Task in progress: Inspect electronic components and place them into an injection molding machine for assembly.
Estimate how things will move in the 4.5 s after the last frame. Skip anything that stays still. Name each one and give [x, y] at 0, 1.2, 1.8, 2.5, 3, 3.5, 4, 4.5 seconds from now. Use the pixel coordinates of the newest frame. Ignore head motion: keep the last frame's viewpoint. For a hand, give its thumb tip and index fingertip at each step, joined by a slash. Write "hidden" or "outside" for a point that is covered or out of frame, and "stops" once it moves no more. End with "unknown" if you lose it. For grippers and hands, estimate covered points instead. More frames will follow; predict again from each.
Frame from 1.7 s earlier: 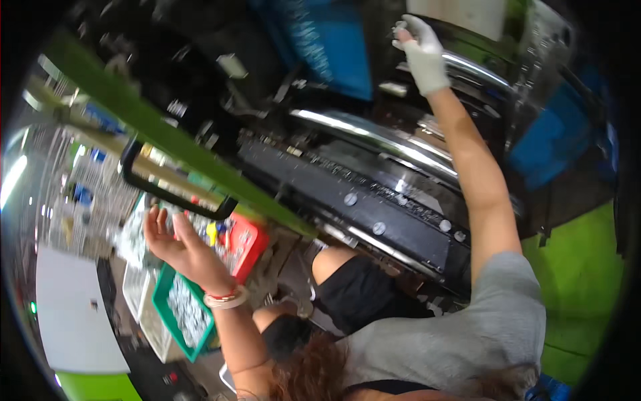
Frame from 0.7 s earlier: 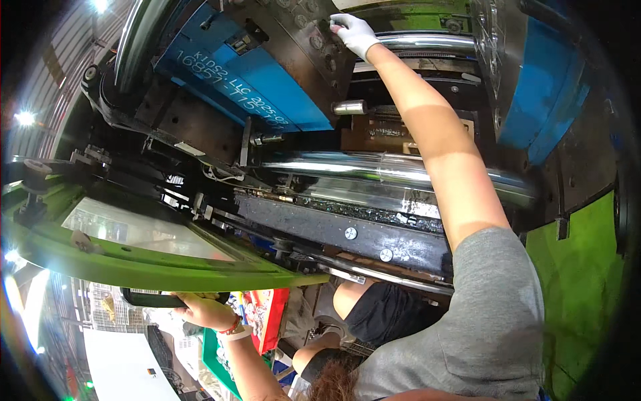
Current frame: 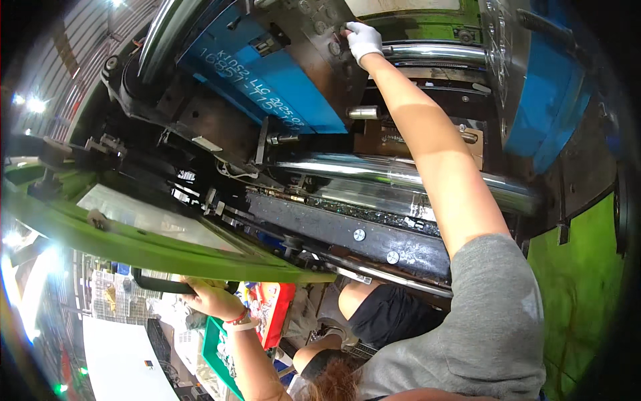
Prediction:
round grey metal disc: hidden hidden hidden [268, 343] [288, 337] [310, 157] [353, 71] [352, 67]
round grey metal disc: hidden hidden hidden [259, 359] [282, 359] [299, 354] [311, 349] [311, 344]
left hand: [185, 274]/[197, 281] [241, 356]/[241, 356] [228, 363]/[232, 362] [259, 350]/[267, 350] [281, 346]/[295, 342] [294, 330]/[306, 320] [302, 331]/[309, 331] [302, 328]/[308, 327]
right hand: [342, 32]/[346, 26] [370, 70]/[360, 62] [372, 80]/[358, 72] [287, 321]/[283, 306] [290, 348]/[279, 321] [314, 169]/[305, 143] [354, 75]/[356, 62] [351, 74]/[351, 60]

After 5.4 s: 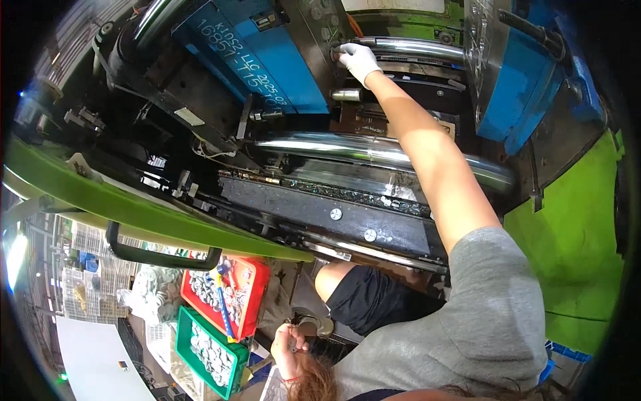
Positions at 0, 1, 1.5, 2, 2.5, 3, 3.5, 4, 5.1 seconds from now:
round grey metal disc: hidden hidden hidden [287, 326] [275, 286] [286, 287] [282, 270] [296, 152] [347, 41]
left hand: [283, 328]/[289, 326] [282, 333]/[288, 331] [284, 328]/[290, 326] [262, 308]/[288, 292] [246, 293]/[279, 265] [272, 295]/[288, 283] [270, 275]/[288, 268] [174, 278]/[155, 277] [155, 252]/[155, 245]
right hand: [338, 57]/[338, 52] [338, 58]/[334, 51] [337, 57]/[335, 49] [333, 63]/[335, 51] [289, 285]/[284, 276] [306, 286]/[292, 293] [300, 287]/[272, 253] [309, 158]/[293, 127] [343, 43]/[344, 36]

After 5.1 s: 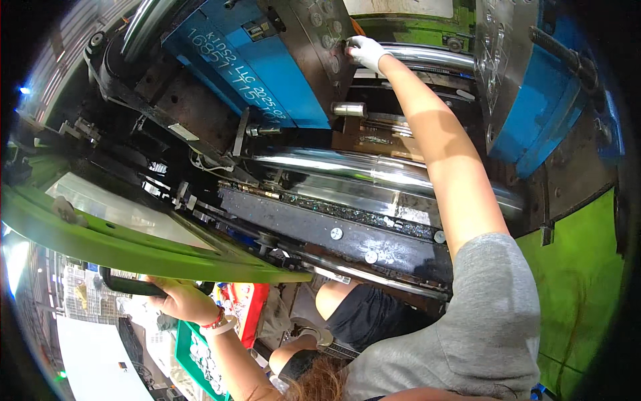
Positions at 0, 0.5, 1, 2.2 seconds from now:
left hand: [151, 275]/[151, 267] [152, 281]/[147, 273] [173, 306]/[167, 298] [277, 355]/[265, 355]
right hand: [346, 50]/[347, 43] [350, 50]/[349, 44] [357, 51]/[357, 44] [260, 353]/[251, 335]

